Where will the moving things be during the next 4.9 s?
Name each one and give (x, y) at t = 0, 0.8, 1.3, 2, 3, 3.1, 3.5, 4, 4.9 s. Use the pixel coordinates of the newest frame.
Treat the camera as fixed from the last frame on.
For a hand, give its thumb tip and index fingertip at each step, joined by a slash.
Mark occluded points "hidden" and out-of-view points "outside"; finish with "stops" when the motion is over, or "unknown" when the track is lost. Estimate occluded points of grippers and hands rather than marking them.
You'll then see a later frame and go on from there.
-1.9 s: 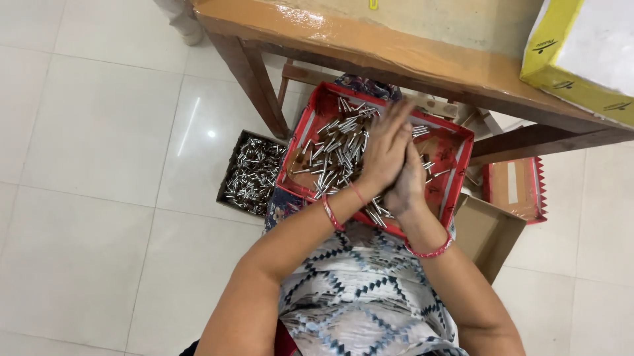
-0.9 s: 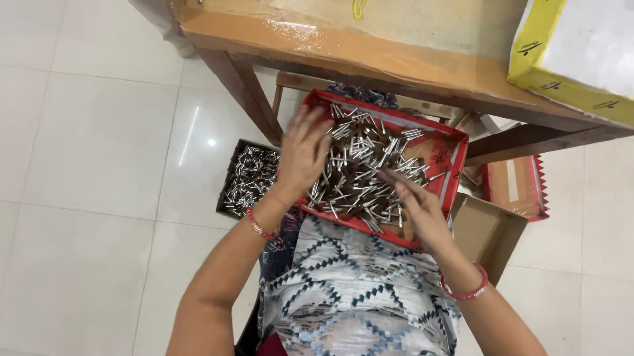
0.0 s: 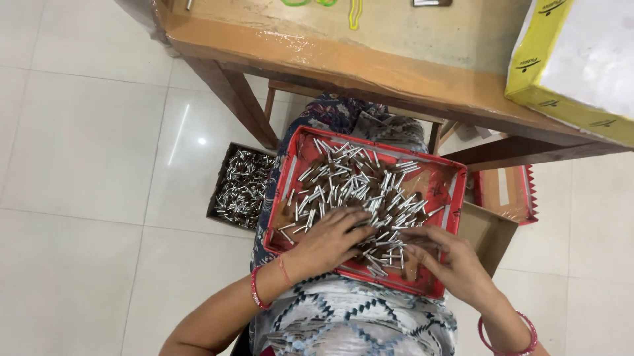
bunch of small brush heads with silver ferrules: (431, 2) (428, 3) (414, 46) (419, 49) (412, 48) (409, 51) (406, 55) (420, 51) (418, 46)
left hand: (358, 255)/(373, 228) (350, 216)/(356, 205) (376, 97)/(385, 84) (398, 35)/(400, 8) (390, 36)/(395, 15) (387, 36)/(390, 13) (380, 43)/(384, 19) (401, 48)/(405, 32) outside
right hand: (414, 249)/(405, 232) outside outside outside (430, 14)/outside (432, 34)/(401, 3) (417, 29)/(408, 15) (450, 15)/(445, 7) outside

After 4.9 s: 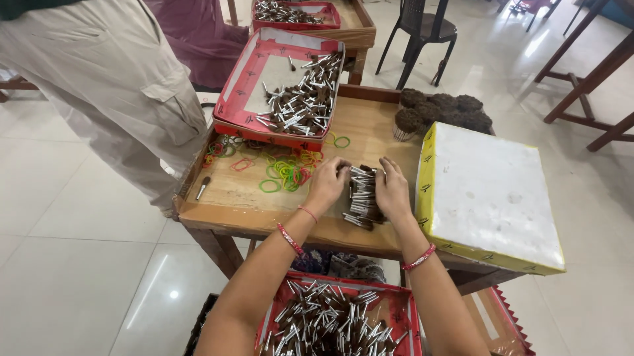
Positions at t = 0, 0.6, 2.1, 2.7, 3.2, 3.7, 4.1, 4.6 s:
left hand: (348, 168)/(347, 164) (342, 180)/(342, 175) (361, 148)/(358, 148) (356, 153)/(363, 155) (359, 156)/(357, 152) (379, 154)/(373, 158) (361, 145)/(362, 143) (355, 173)/(365, 160)
right hand: (381, 171)/(381, 160) (366, 187)/(360, 171) (363, 186)/(367, 175) (352, 178)/(353, 165) (353, 180)/(356, 174) (397, 174)/(390, 166) (390, 158)/(382, 159) (391, 185)/(385, 175)

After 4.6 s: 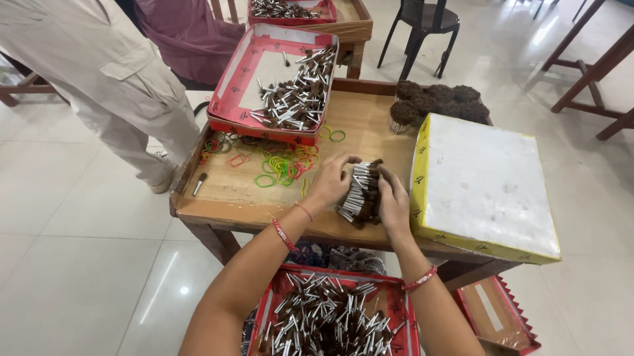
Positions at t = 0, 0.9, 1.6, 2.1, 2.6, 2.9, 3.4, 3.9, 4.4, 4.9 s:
bunch of small brush heads with silver ferrules: (363, 194) (357, 191) (362, 186) (364, 179) (364, 179) (366, 179) (363, 179) (357, 182) stops
left hand: (347, 170)/(357, 156) (343, 166)/(345, 158) (330, 184)/(341, 180) (311, 235)/(326, 232) (328, 211)/(335, 204) (333, 217)/(339, 212) (351, 175)/(339, 162) (330, 166)/(337, 155) (334, 173)/(338, 163) (310, 180)/(326, 174)
right hand: (383, 181)/(377, 170) (372, 185)/(377, 169) (366, 210)/(358, 178) (365, 206)/(358, 177) (364, 210)/(360, 178) (365, 209)/(365, 179) (365, 207)/(362, 175) (361, 210)/(356, 174) (358, 193)/(354, 183) (354, 204)/(357, 180)

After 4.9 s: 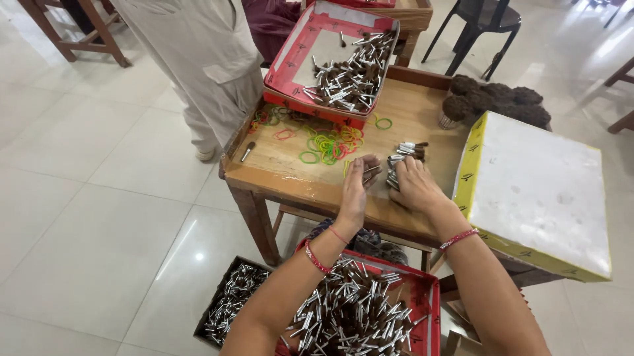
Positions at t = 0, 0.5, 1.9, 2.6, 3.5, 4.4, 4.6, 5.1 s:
bunch of small brush heads with silver ferrules: (400, 173) (410, 175) (377, 281) (363, 285) (364, 279) (374, 292) (372, 294) (379, 303)
left hand: (357, 160)/(373, 157) (395, 185)/(387, 153) (387, 315)/(401, 271) (359, 304)/(351, 295) (340, 256)/(357, 250) (379, 266)/(387, 252) (380, 265)/(383, 246) (381, 270)/(382, 249)
right hand: (393, 193)/(401, 169) (401, 175)/(402, 168) (374, 255)/(366, 245) (366, 265)/(359, 267) (391, 269)/(364, 258) (389, 274)/(367, 258) (388, 272)/(373, 254) (388, 278)/(373, 262)

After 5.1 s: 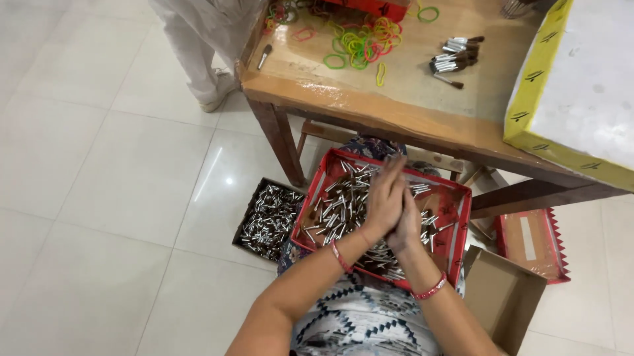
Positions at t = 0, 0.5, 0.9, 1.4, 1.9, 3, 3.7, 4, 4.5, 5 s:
bunch of small brush heads with silver ferrules: (398, 208) (397, 210) (413, 218) (417, 215) (416, 214) (406, 210) (405, 212) (409, 210) stops
left hand: (403, 175)/(405, 156) (404, 176)/(407, 159) (413, 186)/(419, 169) (417, 186)/(424, 167) (419, 189)/(423, 169) (419, 184)/(427, 163) (415, 179)/(419, 161) (418, 186)/(424, 168) (426, 190)/(430, 169) (426, 186)/(430, 167)
right hand: (410, 185)/(394, 171) (411, 185)/(396, 173) (417, 188)/(402, 173) (424, 185)/(406, 170) (422, 190)/(409, 176) (425, 190)/(410, 175) (422, 191)/(407, 181) (424, 191)/(409, 177) (433, 194)/(419, 180) (431, 188)/(415, 174)

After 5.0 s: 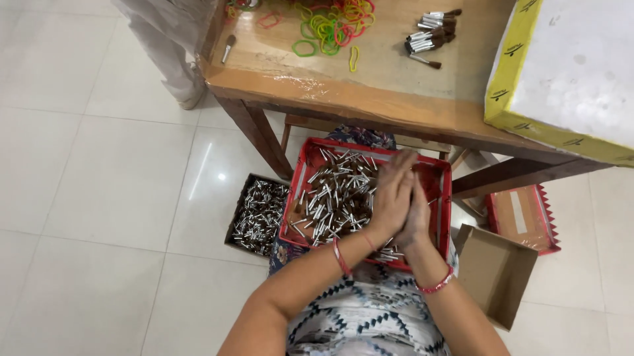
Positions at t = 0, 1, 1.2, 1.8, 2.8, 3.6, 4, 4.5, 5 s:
bunch of small brush heads with silver ferrules: (405, 204) (399, 200) (398, 203) (409, 209) (407, 204) (417, 218) (398, 211) (399, 206) (398, 205)
left hand: (415, 181)/(418, 161) (411, 176)/(416, 158) (408, 170)/(412, 152) (410, 184)/(412, 162) (406, 181)/(410, 160) (415, 189)/(421, 169) (407, 180)/(413, 161) stops
right hand: (422, 182)/(405, 168) (418, 180)/(403, 167) (416, 182)/(401, 171) (415, 177)/(401, 165) (413, 176)/(399, 165) (421, 184)/(407, 172) (413, 191)/(398, 179) stops

